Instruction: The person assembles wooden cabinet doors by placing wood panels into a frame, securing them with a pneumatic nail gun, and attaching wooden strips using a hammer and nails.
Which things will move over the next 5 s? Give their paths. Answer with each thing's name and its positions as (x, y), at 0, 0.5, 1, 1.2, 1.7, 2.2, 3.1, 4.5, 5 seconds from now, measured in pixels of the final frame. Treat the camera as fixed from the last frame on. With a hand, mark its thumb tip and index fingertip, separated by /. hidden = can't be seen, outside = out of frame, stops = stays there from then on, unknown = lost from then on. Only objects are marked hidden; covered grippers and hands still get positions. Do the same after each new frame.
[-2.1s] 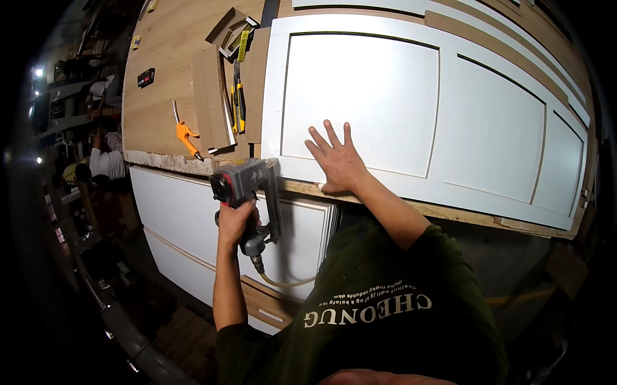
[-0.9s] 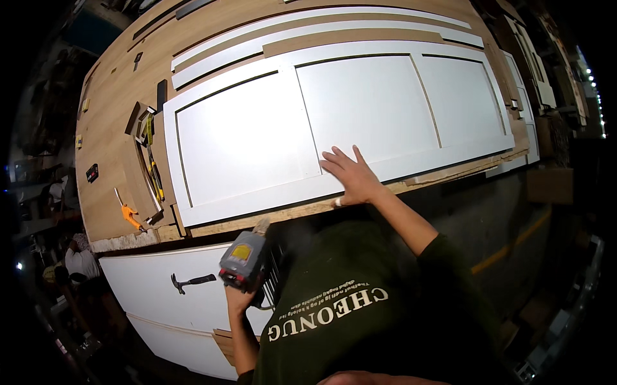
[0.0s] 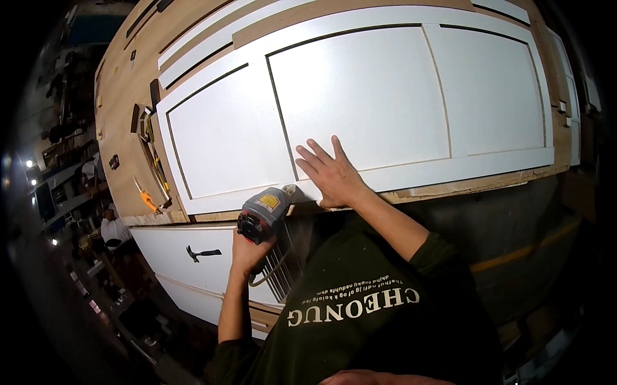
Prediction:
grey pneumatic nail gun: (263, 216) (252, 221) (253, 217) (252, 217) (240, 224) (226, 224) (200, 227) (382, 204) (421, 187)
left hand: (274, 235)/(265, 222) (265, 234)/(257, 225) (263, 232)/(259, 226) (264, 233)/(259, 223) (250, 237)/(247, 233) (233, 234)/(233, 232) (204, 233)/(205, 228) (390, 226)/(383, 209) (430, 212)/(416, 194)
right hand: (323, 197)/(304, 161) (324, 196)/(302, 160) (323, 196)/(303, 160) (324, 196)/(303, 161) (324, 196)/(303, 159) (325, 197)/(304, 158) (331, 193)/(308, 155) (462, 174)/(461, 134) (465, 174)/(458, 134)

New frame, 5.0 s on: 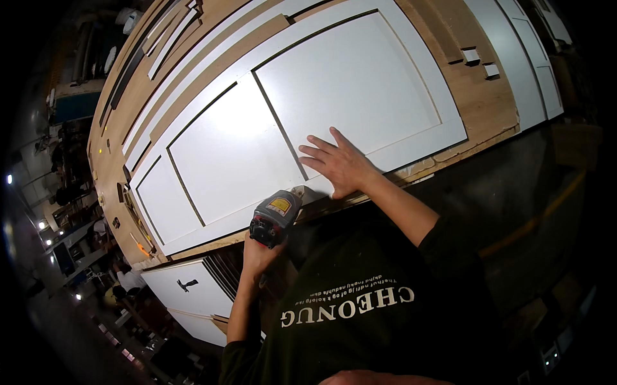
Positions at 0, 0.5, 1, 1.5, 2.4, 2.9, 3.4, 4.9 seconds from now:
grey pneumatic nail gun: (275, 218) (276, 217) (269, 224) (264, 223) (231, 241) (233, 237) (219, 257) (210, 247)
left hand: (285, 238)/(275, 224) (285, 235)/(278, 223) (279, 242)/(269, 227) (275, 241)/(265, 226) (241, 251)/(240, 252) (241, 247)/(238, 245) (228, 262)/(227, 259) (219, 256)/(216, 251)

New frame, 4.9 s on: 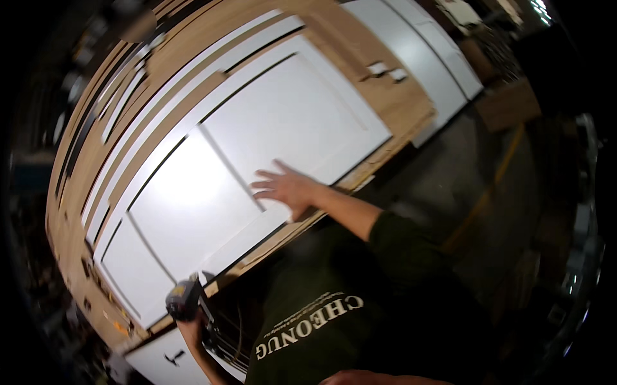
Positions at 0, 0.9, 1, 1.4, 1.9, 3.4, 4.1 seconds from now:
grey pneumatic nail gun: (187, 301) (347, 202) (353, 194) (354, 167) (351, 163) (317, 198) (316, 193)
left hand: (198, 308)/(194, 304) (360, 221)/(341, 207) (367, 212)/(348, 200) (368, 183)/(354, 176) (362, 178)/(346, 172) (335, 212)/(318, 207) (331, 206)/(315, 199)
right hand: (293, 217)/(259, 195) (373, 142)/(368, 132) stops

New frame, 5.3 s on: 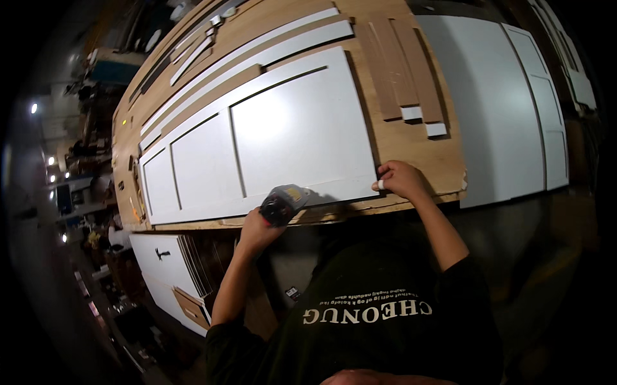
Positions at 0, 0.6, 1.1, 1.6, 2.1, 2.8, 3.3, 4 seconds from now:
grey pneumatic nail gun: (283, 205) (237, 225) (242, 217) (246, 227) (260, 286) (214, 291) (167, 280) (168, 280)
left hand: (285, 223)/(278, 211) (249, 237)/(246, 231) (251, 229)/(249, 225) (258, 243)/(252, 233) (284, 288)/(279, 280) (239, 288)/(238, 287) (189, 274)/(188, 279) (182, 266)/(177, 273)
right hand: (374, 190)/(381, 174) (376, 188)/(383, 174) (376, 188)/(383, 174) (376, 187)/(384, 173) (294, 206)/(283, 187) (302, 193)/(294, 173) (305, 196)/(298, 178) (245, 205)/(242, 195)

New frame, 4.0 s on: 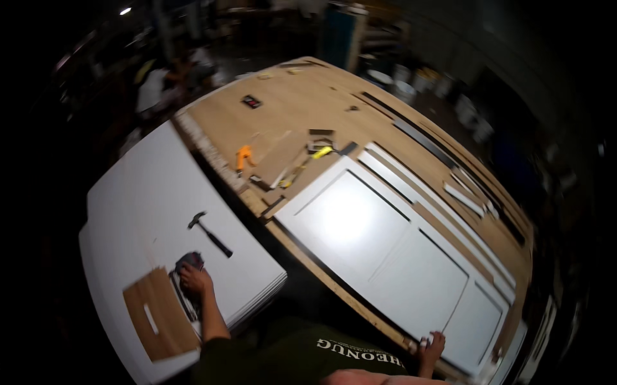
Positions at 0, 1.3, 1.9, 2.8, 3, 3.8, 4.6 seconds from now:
grey pneumatic nail gun: (189, 275) hidden (195, 287) (195, 287) (195, 287) hidden hidden
claw hammer with black handle: (210, 235) (402, 308) (401, 316) (405, 330) (401, 350) (543, 305) (560, 283)
white three-panel cabinet door: (420, 279) (420, 279) (427, 288) (419, 293) (418, 311) (506, 307) (507, 305)
left hand: (204, 267)/(186, 263) (385, 314)/(400, 303) (384, 322)/(403, 311) (393, 329)/(400, 324) (389, 349)/(398, 344) (534, 311)/(532, 305) (552, 293)/(559, 277)
right hand: (423, 341)/(431, 335) (427, 350)/(445, 339) (427, 351)/(445, 342) (422, 362)/(438, 354) (420, 379)/(436, 372) (538, 315)/(541, 311) (541, 306)/(543, 304)

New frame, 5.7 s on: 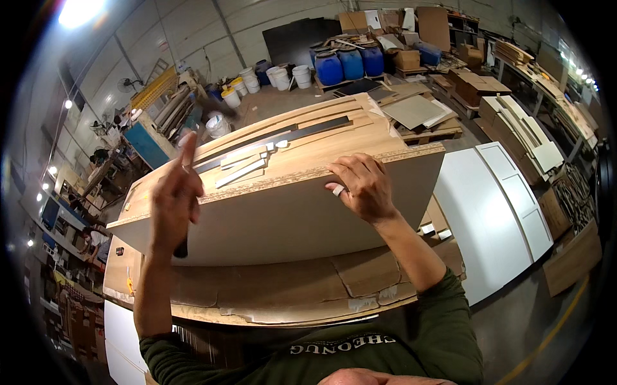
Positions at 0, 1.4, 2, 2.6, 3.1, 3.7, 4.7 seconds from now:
claw hammer with black handle: (196, 154) (324, 136) (317, 169) (357, 163) (372, 120) (393, 161) (264, 184)
white three-panel cabinet door: (280, 221) (321, 206) (334, 206) (327, 210) (337, 211) (324, 217) (311, 214)
left hand: (189, 175)/(187, 141) (301, 168)/(312, 130) (307, 198)/(317, 163) (338, 183)/(355, 151) (347, 157)/(360, 123) (368, 154)/(375, 124) (263, 220)/(259, 171)
right hand: (332, 185)/(334, 168) (382, 168)/(394, 158) (416, 163)/(417, 139) (410, 170)/(411, 153) (412, 181)/(415, 172) (408, 184)/(412, 173) (418, 177)/(426, 152)

